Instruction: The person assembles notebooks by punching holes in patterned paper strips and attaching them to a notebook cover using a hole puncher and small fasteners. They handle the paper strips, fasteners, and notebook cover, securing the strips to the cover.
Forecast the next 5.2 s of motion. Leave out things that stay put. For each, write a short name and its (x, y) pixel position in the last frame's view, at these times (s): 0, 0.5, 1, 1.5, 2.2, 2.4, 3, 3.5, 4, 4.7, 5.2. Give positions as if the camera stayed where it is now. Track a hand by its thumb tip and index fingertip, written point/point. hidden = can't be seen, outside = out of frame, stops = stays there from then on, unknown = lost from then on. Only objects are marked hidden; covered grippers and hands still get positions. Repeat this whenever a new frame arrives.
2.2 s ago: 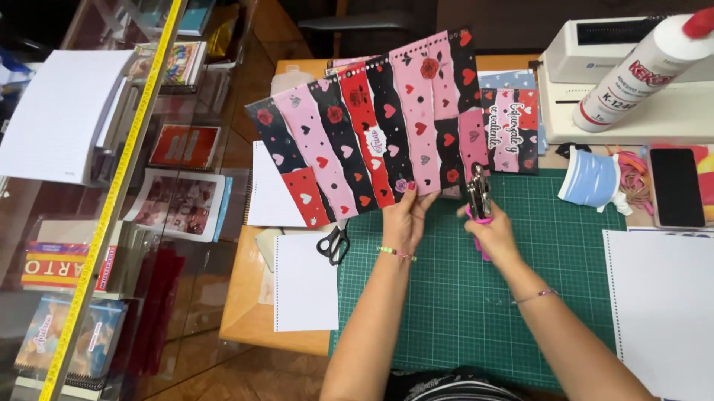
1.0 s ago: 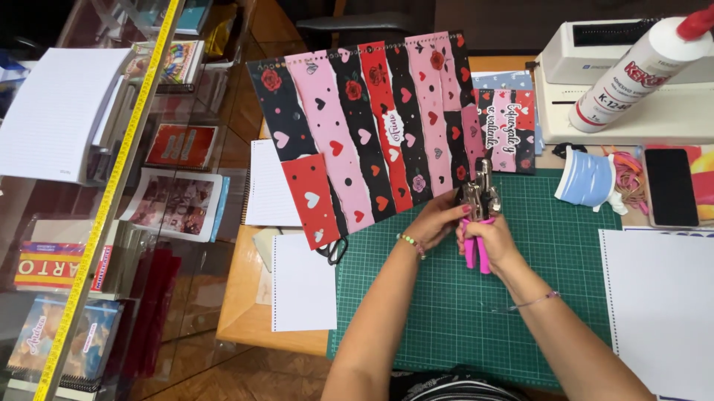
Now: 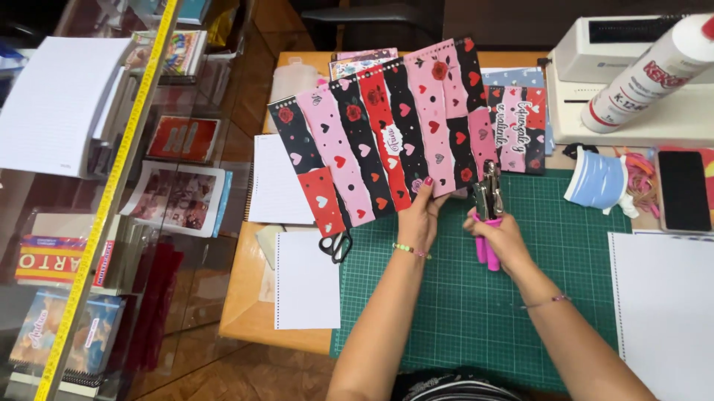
heart-patterned striped notebook cover: (382, 136) (390, 135) (401, 134) (389, 139) (397, 135) (402, 134) (414, 138) (405, 138) (380, 142) (376, 146) (383, 176)
left hand: (432, 179)/(417, 162) (439, 178)/(422, 163) (447, 182)/(431, 167) (438, 183)/(424, 170) (446, 183)/(427, 166) (451, 184)/(431, 172) (464, 189)/(445, 175) (462, 190)/(447, 178) (479, 208)/(472, 196) (478, 204)/(475, 194) (477, 205)/(477, 208)
right hand: (464, 226)/(462, 218) (466, 229)/(476, 245) (471, 230)/(475, 238) (472, 229)/(476, 238) (475, 233)/(477, 224) (480, 241)/(470, 227) (480, 231)/(472, 232) (478, 228)/(479, 230) (471, 231)/(469, 234) (468, 232)/(466, 233) (491, 251)/(472, 231)

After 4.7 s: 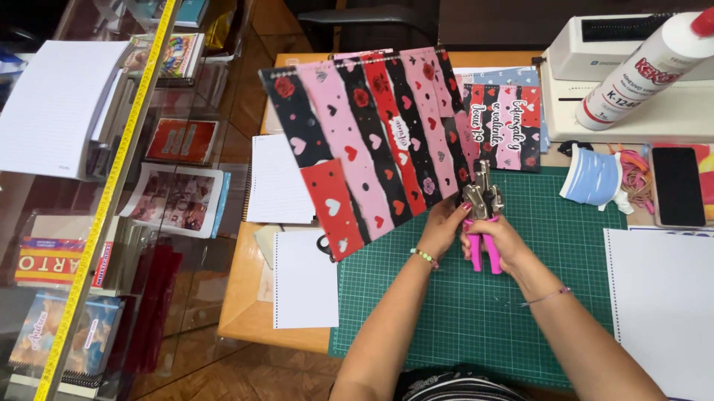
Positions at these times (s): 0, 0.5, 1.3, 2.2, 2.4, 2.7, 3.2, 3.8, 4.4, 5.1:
heart-patterned striped notebook cover: (373, 145) (380, 175) (348, 166) (341, 155) (346, 152) (347, 148) (363, 135) (351, 143) (337, 142) (468, 165)
pink-handled hole punch pliers: (483, 214) (490, 221) (497, 224) (511, 223) (511, 230) (510, 233) (515, 249) stops
black elastic band: hidden hidden hidden hidden hidden hidden (475, 195) (482, 205) (491, 208) (463, 237)
left hand: (474, 201)/(471, 192) (474, 203)/(474, 206) (426, 195)/(415, 188) (404, 177)/(403, 160) (409, 174)/(402, 158) (403, 174)/(405, 158) (404, 180)/(395, 167) (385, 189)/(383, 174) (379, 193)/(382, 189) (480, 236)/(475, 219)
right hand: (464, 229)/(462, 230) (487, 248)/(468, 228) (496, 255)/(468, 224) (494, 240)/(521, 209) (494, 248)/(519, 212) (491, 254)/(523, 214) (490, 205)/(480, 208) (519, 217)/(513, 211) (546, 219)/(533, 213) (454, 200)/(448, 197)

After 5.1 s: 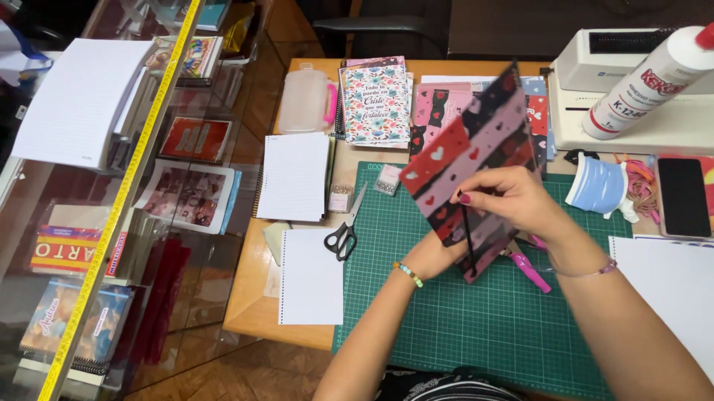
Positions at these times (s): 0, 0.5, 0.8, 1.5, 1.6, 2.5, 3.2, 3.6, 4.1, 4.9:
heart-patterned striped notebook cover: (474, 167) (495, 200) (478, 234) (458, 286) (456, 289) (449, 276) (437, 266) (439, 258) (442, 257) (437, 268)
black elastic band: (467, 236) (463, 245) (447, 257) (421, 298) (422, 303) (409, 292) (405, 296) (408, 294) (404, 284) (409, 280)
left hand: (484, 236)/(479, 221) (489, 261)/(481, 267) (464, 283)/(464, 263) (405, 229)/(403, 231) (404, 237)/(402, 237) (400, 236)/(398, 238) (395, 234)/(396, 237) (397, 234)/(396, 239) (400, 199)/(384, 190) (406, 213)/(403, 194)
right hand: (460, 199)/(454, 196) (439, 194)/(442, 191) (431, 195)/(435, 191) (408, 241)/(412, 237) (409, 244)/(413, 241) (401, 247)/(403, 232) (401, 241)/(402, 237) (403, 241)/(401, 239) (413, 229)/(411, 227) (414, 205)/(415, 202)

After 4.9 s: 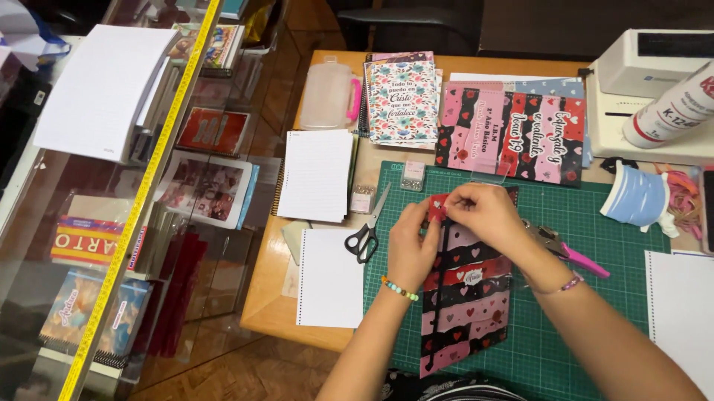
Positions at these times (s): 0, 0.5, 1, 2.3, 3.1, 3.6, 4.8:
heart-patterned striped notebook cover: (469, 278) (476, 285) (483, 289) (481, 286) (480, 292) (471, 291) (466, 187)
black elastic band: (438, 290) (448, 295) (453, 297) (450, 293) (450, 299) (436, 291) hidden
left hand: (439, 220)/(436, 200) (456, 220)/(457, 202) (460, 227)/(465, 210) (452, 214)/(460, 207) (461, 219)/(465, 213) (456, 208)/(461, 203) (480, 225)/(526, 232)
right hand: (445, 210)/(447, 207) (463, 208)/(469, 208) (471, 207)/(469, 189) (462, 210)/(464, 204) (465, 222)/(465, 208) (461, 222)/(464, 213) (545, 201)/(541, 200)

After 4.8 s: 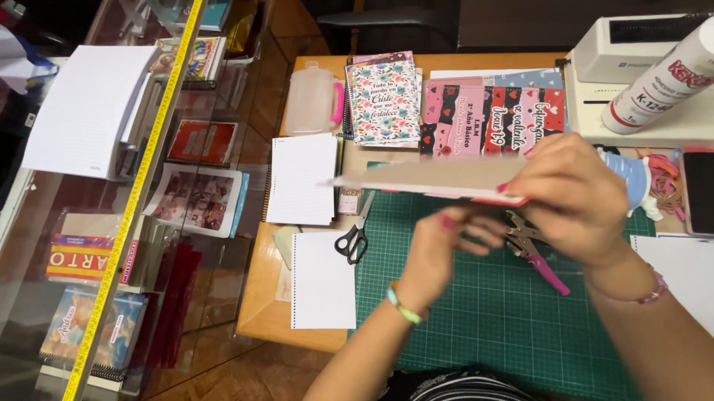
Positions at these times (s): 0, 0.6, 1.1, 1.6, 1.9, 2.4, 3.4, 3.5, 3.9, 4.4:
heart-patterned striped notebook cover: (435, 180) (413, 98) (386, 84) (407, 108) (438, 135) (459, 182) (488, 224) (491, 229) (491, 229) (481, 215)
black elastic band: hidden hidden hidden hidden hidden (382, 181) (446, 213) (447, 214) (442, 221) (439, 224)
left hand: (448, 217)/(499, 221) (446, 171)/(443, 178) (440, 171)/(439, 177) (437, 172)/(436, 179) (449, 180)/(443, 192) (474, 184)/(454, 158) (477, 161)/(484, 158) (475, 161)/(483, 154) (457, 163)/(464, 151) (435, 161)/(437, 148)
right hand: (511, 189)/(506, 188) (476, 182)/(470, 184) (457, 179)/(463, 182) (468, 196)/(461, 182) (475, 202)/(466, 200) (501, 161)/(510, 155) (496, 142)/(498, 143) (489, 143)/(490, 143) (470, 147)/(472, 142) (447, 155)/(465, 118)

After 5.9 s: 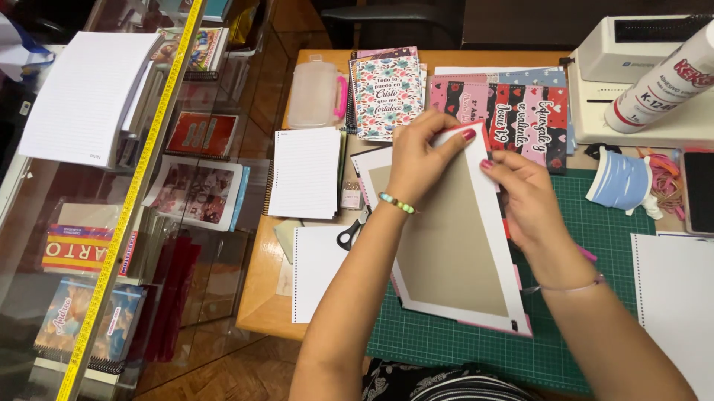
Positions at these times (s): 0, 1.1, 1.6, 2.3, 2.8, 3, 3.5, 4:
heart-patterned striped notebook cover: (444, 234) (445, 244) (443, 239) (446, 244) (449, 245) (441, 244) (438, 245) (428, 255)
left hand: (471, 138)/(464, 133) (477, 155)/(475, 153) (474, 148)/(475, 148) (474, 156)/(469, 158) (478, 161)/(471, 162) (486, 158)/(475, 158) (477, 164)/(467, 166) (469, 177)/(463, 179)
right hand: (484, 166)/(479, 156) (477, 163)/(476, 158) (481, 163)/(480, 160) (480, 164)/(479, 165) (483, 165)/(481, 169) (489, 166)/(488, 167) (490, 181)/(488, 178) (489, 196)/(495, 197)

